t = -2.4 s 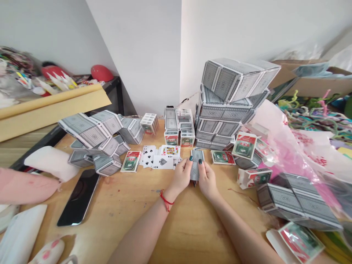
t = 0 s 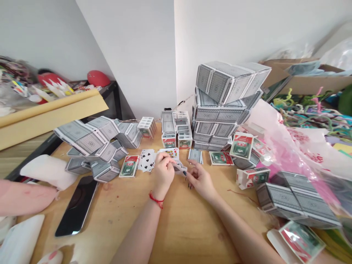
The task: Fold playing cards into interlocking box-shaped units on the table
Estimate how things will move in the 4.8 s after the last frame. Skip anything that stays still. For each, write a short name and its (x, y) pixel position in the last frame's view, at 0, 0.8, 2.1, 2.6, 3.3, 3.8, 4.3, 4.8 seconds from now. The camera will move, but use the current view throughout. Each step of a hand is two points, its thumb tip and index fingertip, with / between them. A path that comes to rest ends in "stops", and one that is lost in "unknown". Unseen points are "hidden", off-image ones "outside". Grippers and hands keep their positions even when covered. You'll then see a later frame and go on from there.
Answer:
ace of spades card: (180, 168) (190, 164) (196, 167) (193, 165) stops
king of hearts card: (171, 153) (172, 154) (191, 166) stops
left hand: (167, 163)/(175, 164) (176, 159)/(177, 151) (181, 166)/(190, 163) (183, 163)/(181, 167) (184, 164)/(181, 168) stops
right hand: (187, 173)/(188, 163) (196, 167)/(197, 174) (199, 163)/(198, 167) (196, 165)/(195, 167) (197, 164)/(196, 170) (197, 164)/(196, 170) (196, 165)/(195, 169) (195, 165)/(193, 166)

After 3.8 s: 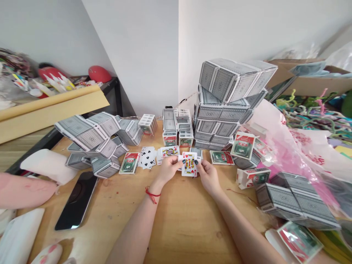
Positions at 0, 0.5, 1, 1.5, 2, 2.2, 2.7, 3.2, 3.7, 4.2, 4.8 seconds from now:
ace of spades card: (191, 161) (191, 162) (191, 163) (192, 163) (193, 163) (194, 164) (197, 165) (195, 166) (196, 165) (195, 166) (195, 169)
left hand: (184, 163)/(182, 167) (184, 163)/(182, 168) (185, 164)/(183, 168) (182, 163)/(187, 165) (184, 165)/(189, 165) (185, 166)/(190, 165) (190, 168)/(193, 166) (192, 169)/(189, 170) (188, 168)/(189, 168) (188, 164)/(188, 166) (184, 162)/(181, 167)
right hand: (197, 163)/(196, 169) (196, 163)/(195, 168) (195, 164)/(193, 164) (197, 163)/(196, 164) (198, 162)/(196, 162) (198, 163)/(198, 164) (198, 164)/(202, 169) (197, 165)/(201, 171) (197, 164)/(199, 166) (196, 165)/(196, 166) (192, 168)/(192, 169)

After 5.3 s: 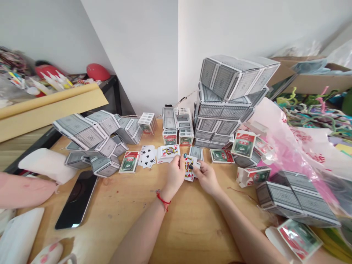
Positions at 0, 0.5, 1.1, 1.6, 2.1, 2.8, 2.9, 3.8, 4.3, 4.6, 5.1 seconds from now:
ace of spades card: (195, 167) (196, 167) (196, 166) (196, 163) (196, 163) (174, 163) stops
king of hearts card: (189, 167) (190, 168) (190, 166) (190, 164) (188, 162) (197, 165) (197, 165) (195, 162) (195, 162) (196, 163) (202, 164)
left hand: (183, 158)/(182, 166) (185, 157)/(183, 169) (182, 157)/(183, 166) (186, 159)/(186, 165) (184, 159)/(185, 163) (196, 168)/(194, 172) (195, 167)/(193, 171) (191, 167)/(190, 170) (190, 167)/(190, 168) (192, 168)/(193, 168) (200, 175)/(204, 163)
right hand: (192, 167)/(192, 169) (193, 167)/(191, 168) (194, 165)/(193, 167) (195, 164)/(191, 164) (195, 165)/(190, 162) (195, 167)/(193, 164) (195, 168)/(195, 161) (196, 164)/(194, 158) (197, 164)/(195, 159) (199, 163)/(196, 159) (202, 165)/(198, 160)

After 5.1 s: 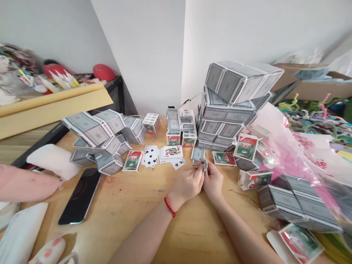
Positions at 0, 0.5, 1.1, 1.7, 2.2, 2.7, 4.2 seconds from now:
king of hearts card: (205, 166) (200, 164) (194, 162) (196, 161) stops
left hand: (202, 176)/(207, 164) (195, 170)/(197, 170) (189, 164)/(190, 169) (193, 169)/(194, 172) (195, 170)/(195, 175) (193, 170)/(195, 176) (195, 164)/(196, 168)

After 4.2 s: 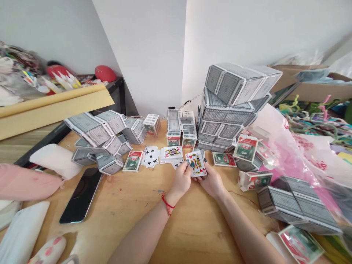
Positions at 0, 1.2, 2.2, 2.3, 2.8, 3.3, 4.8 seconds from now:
king of hearts card: (196, 164) (196, 164) (188, 165) (188, 165) (191, 169) (194, 164) (195, 171)
left hand: (195, 165)/(195, 168) (191, 166)/(192, 165) (197, 163)/(198, 164) (197, 162)/(197, 164) (195, 162)/(197, 163) (189, 162)/(191, 154) (190, 163)/(193, 162)
right hand: (202, 163)/(197, 167) (199, 164)/(199, 173) (193, 170)/(188, 175) (192, 171)/(187, 174) (193, 169)/(192, 175) (198, 165)/(197, 157) (201, 167)/(199, 163)

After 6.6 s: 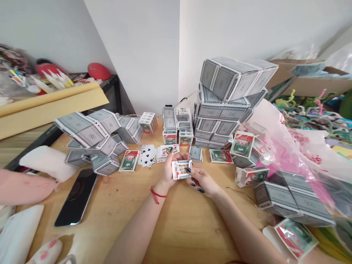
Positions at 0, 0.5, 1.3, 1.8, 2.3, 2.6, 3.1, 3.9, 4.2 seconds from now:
king of hearts card: (182, 169) (187, 167) (187, 166) (191, 171) (192, 174) (192, 175) (193, 176) (192, 173) (195, 170)
left hand: (176, 152)/(189, 157) (195, 167)/(192, 164) (192, 162)/(189, 169) (187, 159)/(183, 168) (192, 161)/(188, 170) (192, 162)/(187, 171) (189, 161)/(189, 169) (186, 159)/(185, 169) (190, 163)/(189, 172)
right hand: (189, 169)/(191, 178) (190, 172)/(191, 183) (187, 171)/(189, 183) (196, 161)/(197, 171) (197, 164)/(195, 172) (197, 165)/(195, 173) (197, 166)/(197, 177) (198, 165)/(198, 173) (199, 162)/(198, 168)

